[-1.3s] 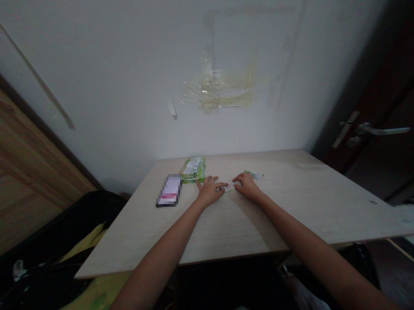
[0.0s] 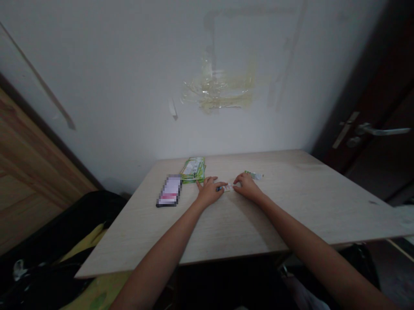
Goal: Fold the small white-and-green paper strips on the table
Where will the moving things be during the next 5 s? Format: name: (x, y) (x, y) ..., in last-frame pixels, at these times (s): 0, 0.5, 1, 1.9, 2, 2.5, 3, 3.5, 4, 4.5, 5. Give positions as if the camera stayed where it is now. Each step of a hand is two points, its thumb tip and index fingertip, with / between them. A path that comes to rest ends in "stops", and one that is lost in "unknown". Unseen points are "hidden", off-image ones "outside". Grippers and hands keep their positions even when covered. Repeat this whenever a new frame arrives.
right hand: (235, 187)/(234, 184) (235, 186)/(234, 184) (234, 189)/(234, 186) (234, 191)/(232, 190) (235, 190)/(231, 188) (233, 190)/(227, 189) (235, 189)/(228, 186) (230, 189)/(226, 187) (226, 187)/(226, 187) (226, 186)/(227, 186) (226, 186)/(227, 183)

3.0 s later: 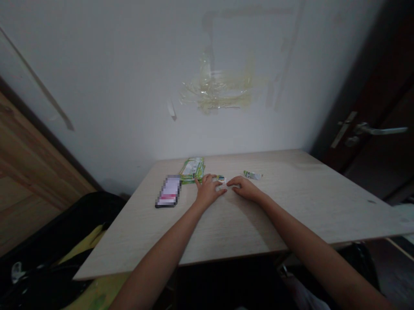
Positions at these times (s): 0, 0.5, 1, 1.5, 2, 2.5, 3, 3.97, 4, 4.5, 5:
right hand: (234, 189)/(227, 186) (230, 189)/(226, 187) (225, 187)/(225, 187) (225, 186)/(226, 186) (226, 186)/(226, 183) (227, 187)/(226, 183) (226, 187)/(226, 184) (230, 185)/(226, 183) stops

